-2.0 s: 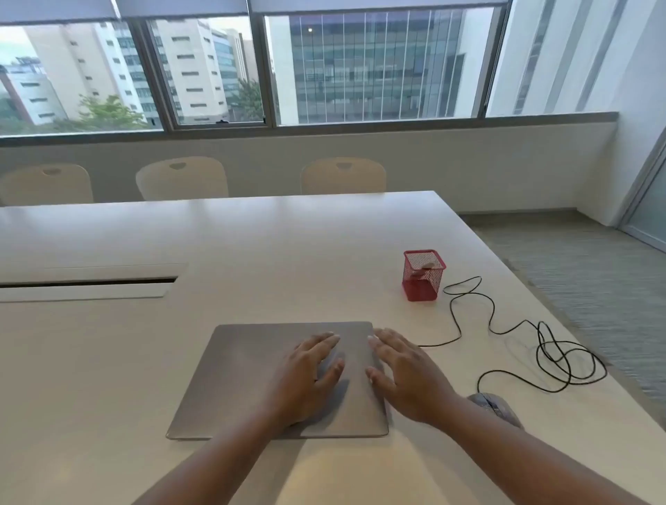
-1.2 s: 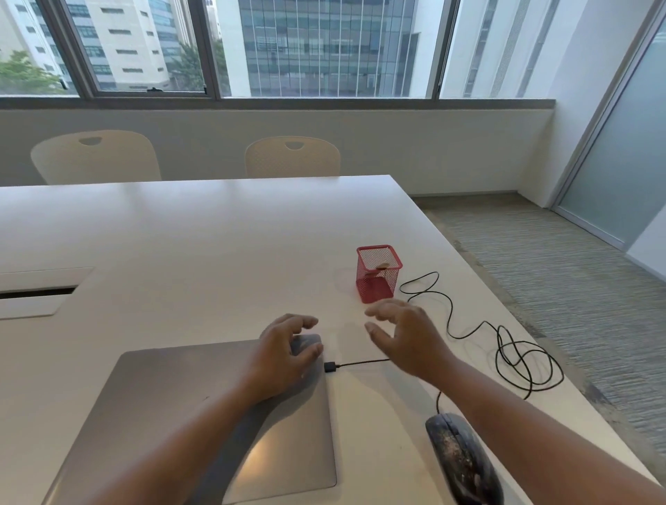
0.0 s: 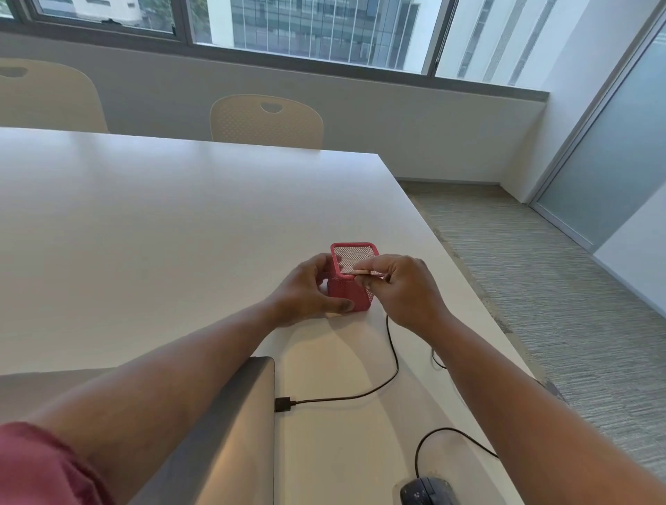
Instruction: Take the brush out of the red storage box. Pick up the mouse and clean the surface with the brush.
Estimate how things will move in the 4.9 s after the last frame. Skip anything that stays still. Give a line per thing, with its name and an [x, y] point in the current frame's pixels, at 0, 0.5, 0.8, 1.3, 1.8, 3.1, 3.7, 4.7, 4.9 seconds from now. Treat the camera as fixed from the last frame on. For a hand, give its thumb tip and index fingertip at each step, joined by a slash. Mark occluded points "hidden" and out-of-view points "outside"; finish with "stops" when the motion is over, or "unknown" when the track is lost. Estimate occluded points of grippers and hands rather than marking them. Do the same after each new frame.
wooden brush with pink bristles: [365, 274] [378, 255] [425, 269] [484, 397] [524, 487] outside outside hidden hidden
black wired computer mouse: [431, 499] [431, 499] [431, 499] [431, 499] [431, 499] outside outside outside outside
left hand: [344, 310]/[341, 268] [346, 311]/[345, 270] [343, 320]/[312, 245] outside/[384, 373] outside/[414, 440] outside unknown
right hand: [359, 275]/[354, 264] [392, 257]/[386, 249] [453, 270]/[455, 261] [543, 403]/[535, 404] [586, 503]/outside outside outside unknown

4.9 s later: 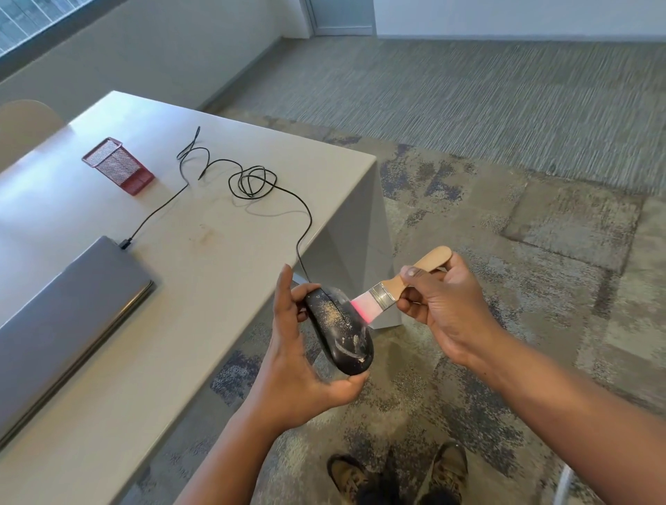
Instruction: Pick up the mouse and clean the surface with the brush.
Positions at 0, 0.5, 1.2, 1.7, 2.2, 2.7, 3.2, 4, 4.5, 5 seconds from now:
wooden brush with pink bristles: [401, 283] [378, 291] [381, 306] [408, 306] [390, 306] [388, 311] [406, 312] [403, 301] [396, 263] [404, 264]
black wired computer mouse: [339, 330] [336, 329] [338, 321] [335, 319] [338, 322] [340, 321] [337, 315] [345, 329] [348, 336] [347, 337]
left hand: [363, 380]/[292, 268] [361, 375]/[288, 268] [365, 371]/[295, 262] [363, 367]/[290, 260] [363, 370]/[295, 261] [363, 370]/[297, 262] [363, 364]/[293, 256] [366, 374]/[290, 267] [370, 384]/[295, 270] [366, 387]/[295, 271]
right hand: [404, 270]/[421, 265] [375, 283]/[381, 275] [385, 299]/[382, 297] [410, 299]/[408, 295] [397, 298]/[395, 296] [400, 309]/[391, 302] [411, 311]/[405, 306] [417, 304]/[403, 296] [408, 252]/[398, 253] [411, 251]/[403, 253]

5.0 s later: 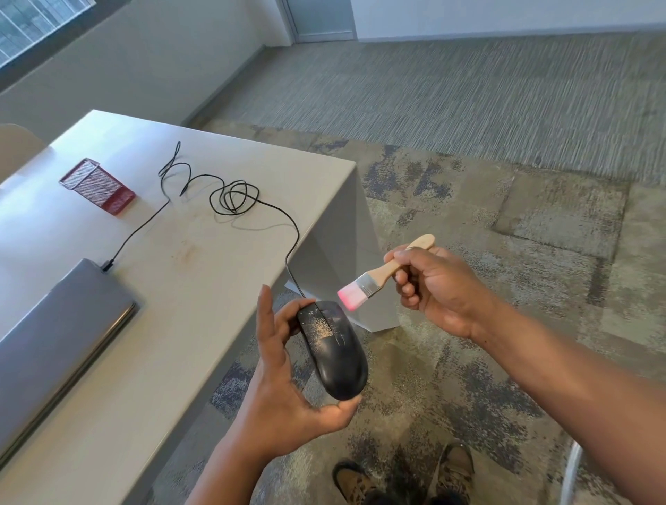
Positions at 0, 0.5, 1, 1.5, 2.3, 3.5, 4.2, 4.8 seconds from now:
wooden brush with pink bristles: [386, 271] [388, 267] [389, 275] [395, 282] [343, 271] [399, 319] [395, 304] [354, 257]
black wired computer mouse: [333, 349] [332, 345] [333, 344] [332, 340] [333, 342] [317, 338] [317, 326] [328, 331]
left hand: [354, 400]/[274, 285] [353, 398]/[274, 283] [353, 394]/[275, 281] [353, 389]/[277, 279] [360, 393]/[275, 279] [347, 390]/[263, 279] [346, 369]/[256, 263] [351, 381]/[271, 269]
right hand: [392, 256]/[384, 260] [394, 252]/[386, 258] [396, 259]/[388, 264] [403, 264]/[397, 269] [347, 268]/[338, 264] [405, 330]/[389, 328] [406, 313]/[395, 306] [356, 269]/[342, 257]

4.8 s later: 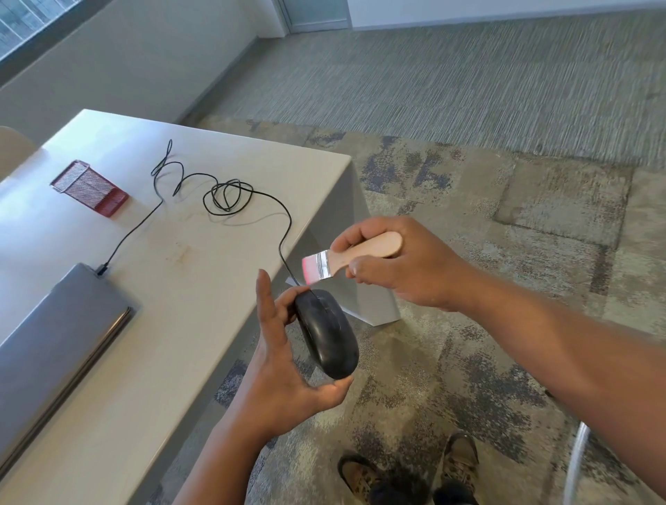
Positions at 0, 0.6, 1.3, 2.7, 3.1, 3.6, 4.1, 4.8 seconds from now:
wooden brush with pink bristles: [350, 257] [356, 294] [340, 273] [360, 269] [386, 263] [381, 260] stops
left hand: [350, 383]/[265, 271] [347, 384]/[260, 275] [350, 388]/[260, 275] [351, 380]/[260, 270] [352, 381]/[267, 270] [356, 378]/[272, 268] [355, 377]/[268, 267] [348, 368]/[262, 262]
right hand: [352, 269]/[337, 257] [368, 302]/[345, 302] [338, 280]/[334, 271] [368, 270]/[354, 265] [386, 264]/[377, 262] [379, 252]/[375, 253] [381, 246]/[374, 254] [385, 253]/[377, 259]

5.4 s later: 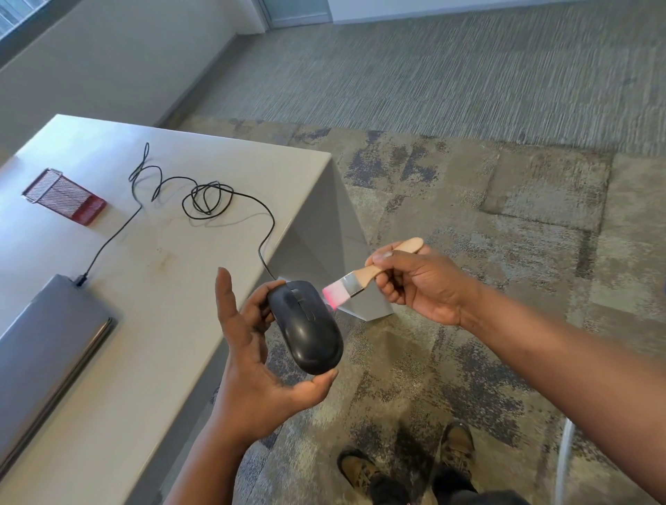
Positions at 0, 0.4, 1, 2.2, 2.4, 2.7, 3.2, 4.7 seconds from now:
wooden brush with pink bristles: [371, 271] [369, 269] [380, 273] [333, 279] [321, 286] [311, 297] [316, 333] [302, 284]
black wired computer mouse: [306, 326] [310, 332] [306, 331] [315, 335] [316, 333] [320, 337] [316, 342] [314, 335]
left hand: [330, 374]/[235, 271] [335, 381]/[246, 273] [334, 379]/[247, 273] [340, 380]/[252, 271] [342, 381]/[249, 271] [342, 386]/[249, 272] [340, 383]/[254, 266] [340, 378]/[251, 267]
right hand: [372, 260]/[367, 264] [370, 260]/[365, 266] [375, 258]/[373, 267] [324, 267]/[327, 272] [321, 298]/[311, 293] [315, 307]/[295, 310] [329, 337]/[312, 348] [289, 293]/[298, 291]

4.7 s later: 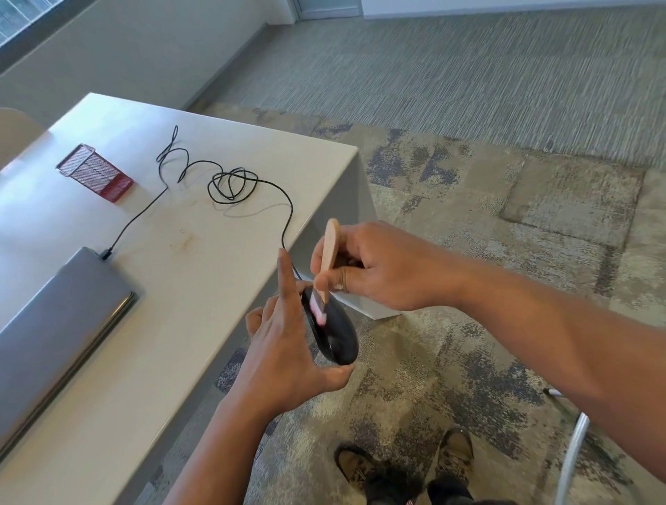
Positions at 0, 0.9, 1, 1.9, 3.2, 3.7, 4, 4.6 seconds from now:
wooden brush with pink bristles: [326, 273] [322, 285] [326, 300] [328, 277] [322, 283] [329, 299] [334, 294] [340, 275]
black wired computer mouse: [331, 325] [332, 328] [332, 331] [335, 329] [338, 336] [339, 334] [337, 332] [337, 328]
left hand: [353, 370]/[275, 253] [356, 374]/[274, 253] [358, 375]/[276, 253] [357, 376]/[276, 249] [361, 383]/[282, 253] [360, 378]/[278, 251] stops
right hand: [312, 281]/[321, 280] [306, 289]/[323, 291] [307, 299]/[324, 302] [317, 284]/[323, 281] [313, 294]/[324, 291] [317, 298]/[327, 298] [321, 295]/[333, 297] [332, 276]/[338, 285]

